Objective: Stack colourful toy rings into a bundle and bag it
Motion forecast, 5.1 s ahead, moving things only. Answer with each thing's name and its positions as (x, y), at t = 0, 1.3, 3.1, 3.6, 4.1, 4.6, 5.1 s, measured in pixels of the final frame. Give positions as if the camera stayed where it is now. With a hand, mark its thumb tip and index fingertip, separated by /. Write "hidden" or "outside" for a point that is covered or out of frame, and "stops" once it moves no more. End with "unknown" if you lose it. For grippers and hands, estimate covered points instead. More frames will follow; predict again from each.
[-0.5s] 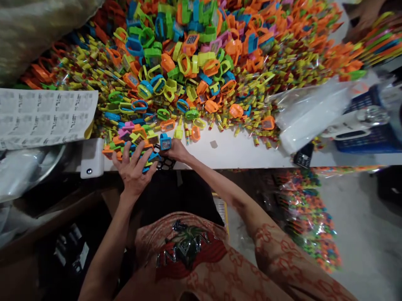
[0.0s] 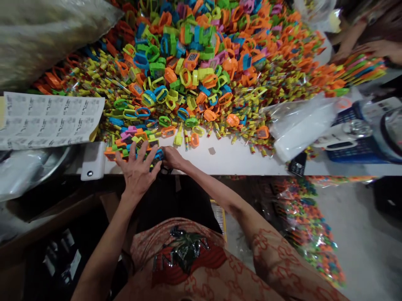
black rack with bundled toy rings: (138, 152) (137, 152) (137, 147) (135, 145) (133, 151) (133, 146) (134, 147)
yellow toy ring: (178, 139) (163, 146) hidden hidden hidden hidden hidden
orange toy ring: (168, 131) (168, 131) (164, 161) (148, 167) (149, 167) (147, 167) (146, 164)
lime toy ring: hidden hidden (161, 132) (161, 132) (161, 132) (161, 158) (153, 161)
left hand: (158, 162)/(157, 148) (156, 162)/(156, 146) (128, 160)/(123, 153) (123, 158)/(124, 157) (122, 163)/(121, 164) (124, 160)/(124, 160) (122, 161)/(118, 154)
right hand: (164, 160)/(159, 157) (162, 156)/(160, 155) (152, 170)/(158, 168) (152, 171)/(151, 171) (173, 137)/(169, 135) (155, 165)/(157, 162) (154, 165)/(154, 165)

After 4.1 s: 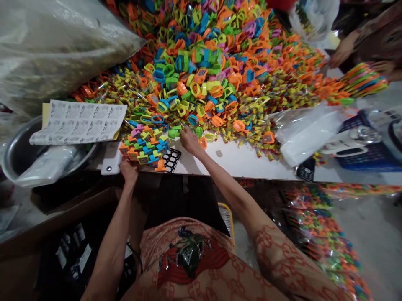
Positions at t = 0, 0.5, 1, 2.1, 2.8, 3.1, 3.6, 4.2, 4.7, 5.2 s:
black rack with bundled toy rings: (146, 150) (147, 147) (148, 147) (152, 146) (152, 145) (152, 146) (153, 143) stops
lime toy ring: (174, 133) (174, 154) (167, 157) hidden hidden hidden hidden hidden hidden hidden
green toy ring: hidden (178, 129) (178, 129) (178, 129) (184, 127) (187, 140) (173, 150) (172, 153) (171, 153) hidden
blue toy ring: (193, 120) (193, 120) (193, 120) (193, 120) (193, 120) (193, 120) (193, 120) (193, 120) (193, 120) (182, 144)
left hand: (137, 161)/(135, 161) (138, 159)/(138, 159) (137, 158)/(134, 153) (172, 156)/(171, 150) (171, 157)/(170, 151) (172, 157)/(170, 154) (172, 157)/(169, 148) (174, 156)/(172, 148) (174, 156)/(171, 150) (175, 156)/(171, 151)
right hand: (184, 139)/(179, 137) (167, 163)/(168, 160) (165, 164)/(165, 163) (206, 141)/(203, 141) (188, 138)/(186, 138) (184, 153)/(186, 150) (172, 158)/(173, 157) (172, 161)/(169, 159) (209, 124)/(202, 124) (177, 153)/(177, 151)

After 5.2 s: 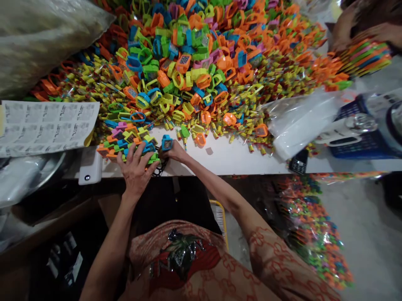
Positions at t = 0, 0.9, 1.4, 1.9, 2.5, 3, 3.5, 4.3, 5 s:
black rack with bundled toy rings: (131, 149) (119, 154) (122, 154) (121, 152) stops
blue toy ring: hidden (136, 118) (151, 144) (157, 149) (148, 148) (148, 145) (147, 145) (146, 143) hidden
blue toy ring: hidden hidden hidden hidden hidden (165, 156) (151, 174) hidden hidden
blue toy ring: hidden hidden (152, 131) (152, 131) (152, 131) (152, 131) (152, 131) (169, 127) (151, 162)
left hand: (157, 161)/(153, 155) (147, 163)/(145, 152) (149, 160)/(145, 154) (149, 160)/(146, 151) (150, 154)/(145, 139) (142, 155)/(140, 144) (140, 154)/(140, 144) (150, 172)/(144, 154) (153, 165)/(150, 151)
right hand: (161, 156)/(162, 153) (150, 126)/(144, 126) (166, 154)/(164, 154) (155, 157)/(150, 154) (158, 120)/(154, 122) (155, 170)/(158, 167) (152, 176)/(151, 177) (166, 138)/(165, 138) (155, 168)/(150, 166)

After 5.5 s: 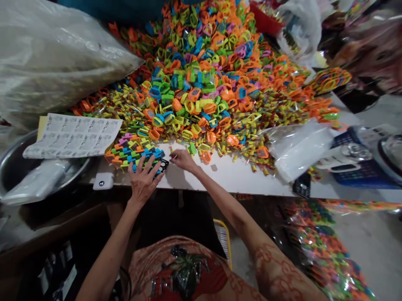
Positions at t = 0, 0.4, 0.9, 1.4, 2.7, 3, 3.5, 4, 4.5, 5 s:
orange toy ring: hidden hidden (167, 139) (175, 147) (176, 147) (178, 147) (173, 160) (164, 170) (162, 166) (164, 172)
right hand: (170, 160)/(168, 160) (152, 136)/(148, 134) (169, 146)/(168, 143) (168, 155)/(166, 156) (172, 155)/(177, 156) (176, 161)/(179, 162) (166, 169)/(167, 168) (163, 174)/(162, 174) (162, 173)/(163, 172) (159, 175)/(157, 173)

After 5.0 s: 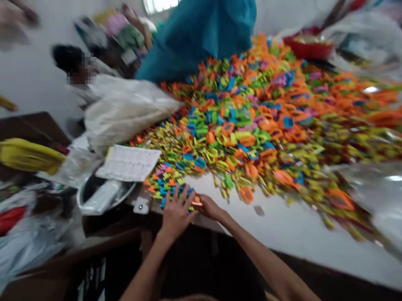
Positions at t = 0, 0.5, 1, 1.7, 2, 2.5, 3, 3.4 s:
black rack with bundled toy rings: (170, 187) (169, 185) (171, 184) (171, 181) (173, 181) (174, 182) (173, 184) (177, 197)
yellow toy ring: hidden hidden hidden (203, 171) (203, 188) (198, 192) (194, 193) (201, 220)
left hand: (196, 207)/(194, 191) (195, 203)/(195, 192) (194, 203)/(198, 191) (196, 201)/(195, 193) (197, 200)/(195, 193) (199, 200)/(194, 184) (199, 203)/(196, 187) (197, 225)/(202, 212)
right hand: (191, 204)/(189, 201) (206, 194)/(204, 196) (194, 171)/(189, 169) (202, 184)/(201, 185) (200, 196)/(202, 195) (201, 197)/(197, 195) (199, 199)/(195, 191) (206, 195)/(199, 191)

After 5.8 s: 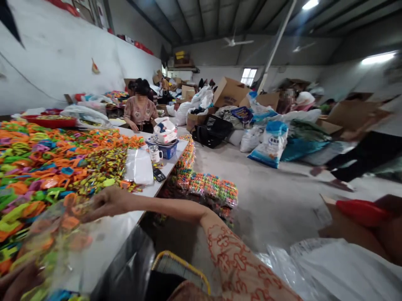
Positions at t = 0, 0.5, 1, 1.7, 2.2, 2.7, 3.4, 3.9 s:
clear plastic bag: hidden outside (108, 285) (115, 291) outside (93, 283) outside outside

